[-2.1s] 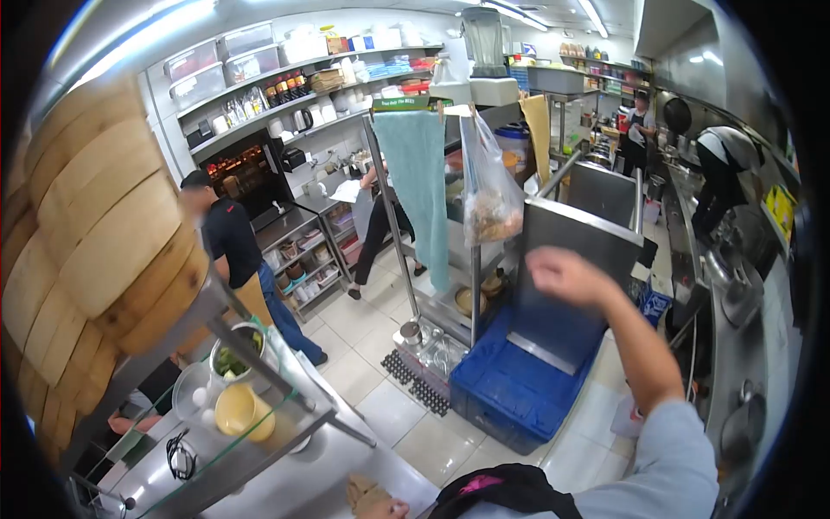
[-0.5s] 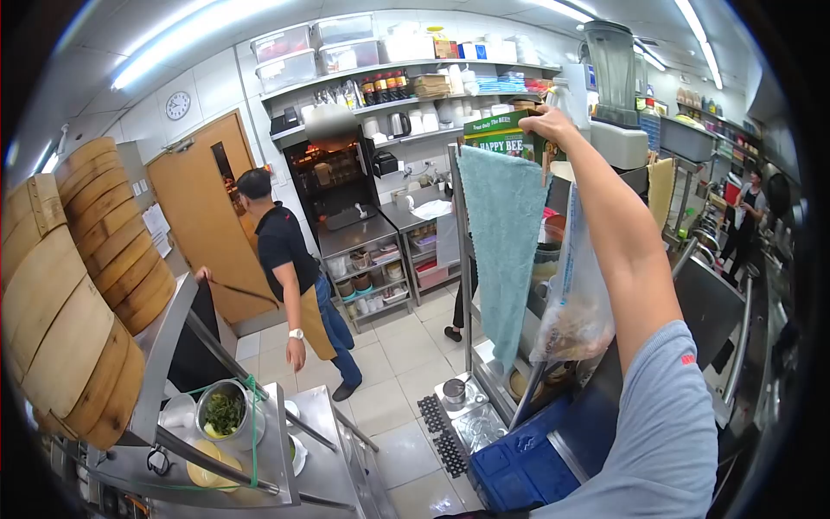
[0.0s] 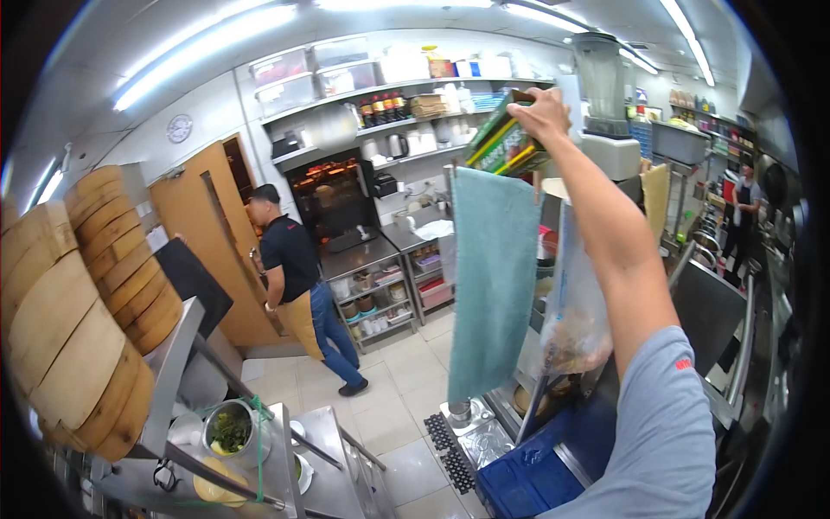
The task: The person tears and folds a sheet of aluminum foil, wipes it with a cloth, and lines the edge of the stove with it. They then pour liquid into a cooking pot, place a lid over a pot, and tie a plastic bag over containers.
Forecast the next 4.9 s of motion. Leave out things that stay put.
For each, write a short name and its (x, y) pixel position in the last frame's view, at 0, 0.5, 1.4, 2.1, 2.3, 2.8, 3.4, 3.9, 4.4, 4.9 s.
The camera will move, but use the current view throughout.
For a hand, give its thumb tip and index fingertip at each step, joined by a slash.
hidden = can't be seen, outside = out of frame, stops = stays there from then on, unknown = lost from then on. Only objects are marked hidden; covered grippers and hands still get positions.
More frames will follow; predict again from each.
green aluminum foil box: hidden (511, 86) outside outside outside outside outside outside stops

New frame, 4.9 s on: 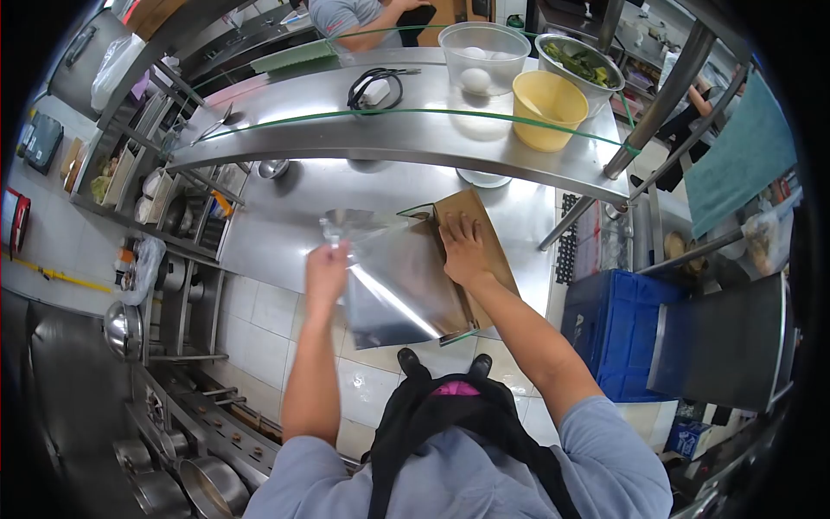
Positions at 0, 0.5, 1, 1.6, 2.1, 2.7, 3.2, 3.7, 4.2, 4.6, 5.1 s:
green aluminum foil box: (460, 270) (466, 264) (456, 256) (472, 249) (467, 260) stops
sheet of aluminum foil: (389, 279) (313, 299) (250, 332) (258, 328) (314, 306) (207, 356) (211, 281) (316, 263) (310, 241) (307, 232) (306, 242)
left hand: (344, 239)/(340, 257) (242, 263)/(248, 284) (218, 299)/(225, 301) (227, 306)/(237, 308) (240, 311)/(245, 322) (152, 360)/(158, 371) (211, 304)/(210, 281) (272, 237)/(268, 229) (264, 236)/(264, 238) stops
right hand: (451, 248)/(444, 222) (410, 214)/(422, 199) (397, 234)/(407, 231) (403, 224)/(420, 216) (390, 224)/(416, 198) (387, 220)/(406, 197) (275, 274)/(273, 267) (367, 248)/(362, 251) (357, 212)/(371, 218) (378, 206)/(383, 210) (378, 203)/(382, 217)

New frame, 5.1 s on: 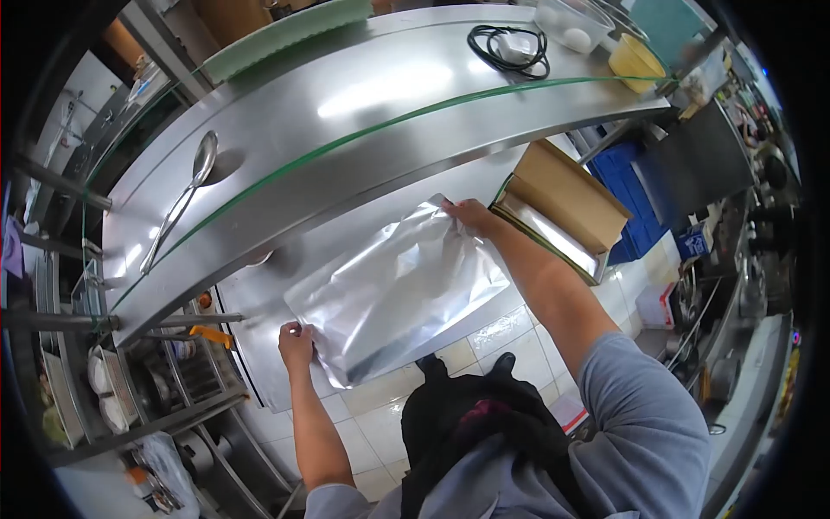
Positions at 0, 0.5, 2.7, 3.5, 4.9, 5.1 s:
sheet of aluminum foil: (396, 292) (396, 287) hidden (558, 320) stops
left hand: (306, 321)/(300, 326) (303, 322)/(298, 326) (578, 369)/(581, 368) (615, 190)/(602, 184) (701, 433)/(699, 433) (694, 445)/(694, 443)
right hand: (441, 201)/(446, 214) (446, 209)/(454, 204) (533, 461)/(529, 459) (660, 348)/(658, 348) (694, 438)/(690, 433) (682, 446)/(680, 445)

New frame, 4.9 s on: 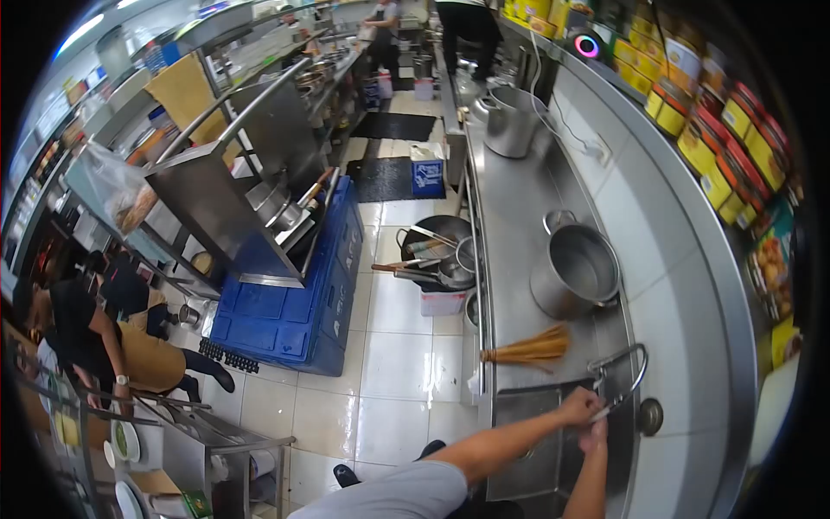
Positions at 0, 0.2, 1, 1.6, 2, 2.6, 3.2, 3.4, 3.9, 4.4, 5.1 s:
brown cloth: hidden hidden (590, 408) (586, 435) (586, 418) (562, 429) (545, 440) (539, 449) (541, 444) (562, 451) (530, 477)
left hand: (594, 401)/(593, 398) (606, 413)/(606, 408) (576, 418)/(587, 395) (569, 431)/(593, 413) (578, 427)/(581, 417) (551, 433)/(566, 418) (538, 446)/(546, 433) (531, 452)/(531, 446) (555, 446)/(557, 437) (566, 441)/(570, 428) (542, 469)/(544, 460)
right hand: (600, 399)/(588, 395) (600, 411)/(601, 405) (585, 406)/(595, 394) (574, 421)/(569, 418) (569, 421)/(571, 402) (544, 441)/(550, 438) (538, 447)/(540, 441) (536, 454)/(536, 445) (598, 372)/(592, 375) (570, 418)/(558, 420) (624, 384)/(619, 371)

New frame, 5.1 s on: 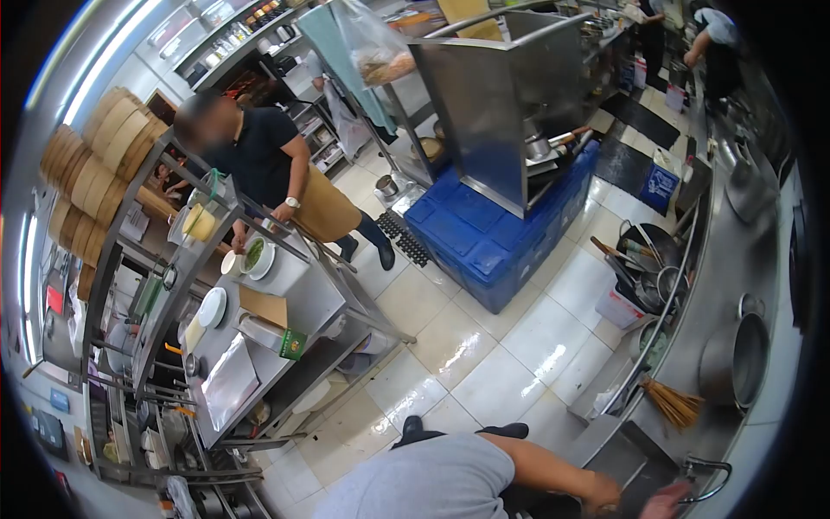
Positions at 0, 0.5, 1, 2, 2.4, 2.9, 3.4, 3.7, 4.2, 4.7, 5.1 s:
brown cloth: (604, 506) (360, 498) (230, 437) (213, 370) (190, 391) (213, 424) (218, 437) (224, 442) (202, 437) (208, 378) (210, 361)
left hand: (597, 510)/(604, 504) (351, 431)/(354, 413) (222, 431)/(222, 429) (217, 365)/(211, 363) (188, 386)/(192, 392) (211, 413)/(214, 417) (213, 428)/(218, 431) (219, 433)/(223, 436) (196, 426)/(202, 432) (212, 377)/(208, 371) (213, 360)/(211, 355)
right hand: (688, 491)/(695, 476) (647, 485)/(651, 457) (395, 433)/(406, 430) (339, 416)/(343, 418) (266, 386)/(273, 392) (210, 368)/(209, 363) (200, 378)/(199, 378) (200, 387)/(201, 388) (213, 384)/(207, 376) (219, 378)/(215, 364) (228, 373)/(225, 356)

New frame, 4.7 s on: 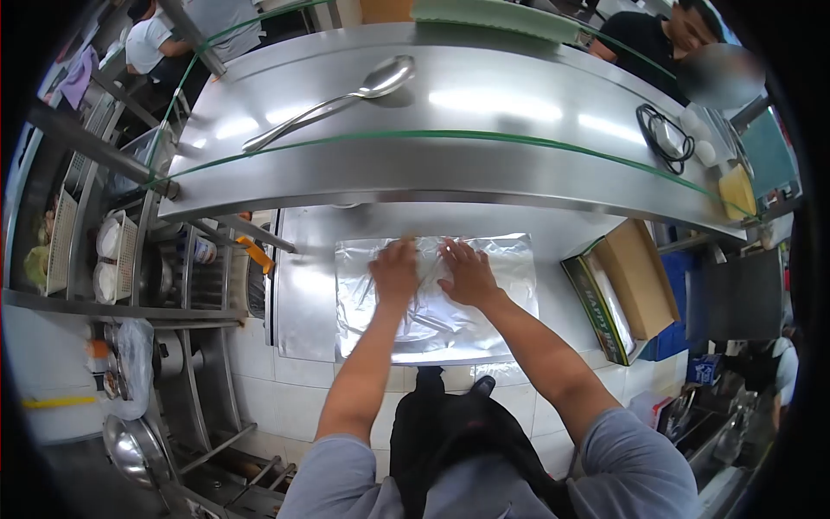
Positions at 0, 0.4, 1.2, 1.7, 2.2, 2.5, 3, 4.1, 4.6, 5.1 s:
sheet of aluminum foil: (436, 298) (442, 295) (440, 294) (459, 293) (452, 294) (447, 298) (444, 303) (457, 299) stops
brown cloth: (399, 250) (453, 240) (527, 234) (530, 248) (336, 281) (405, 293) (423, 323) (472, 276) (542, 298) (403, 326)
left hand: (412, 257)/(411, 241) (461, 244)/(466, 233) (536, 246)/(538, 240) (531, 261)/(534, 251) (356, 284)/(352, 271) (407, 303)/(408, 292) (423, 335)/(425, 322) (483, 294)/(484, 276) (529, 307)/(543, 302) (409, 339)/(410, 323)
right hand: (443, 277)/(444, 243) (478, 290)/(488, 255) (510, 329)/(521, 296) (528, 356)/(537, 334) (530, 355)/(536, 336) (510, 364)/(508, 342) (512, 367)/(507, 345) (527, 376)/(524, 352) (529, 377)/(528, 352) (532, 377)/(532, 354)

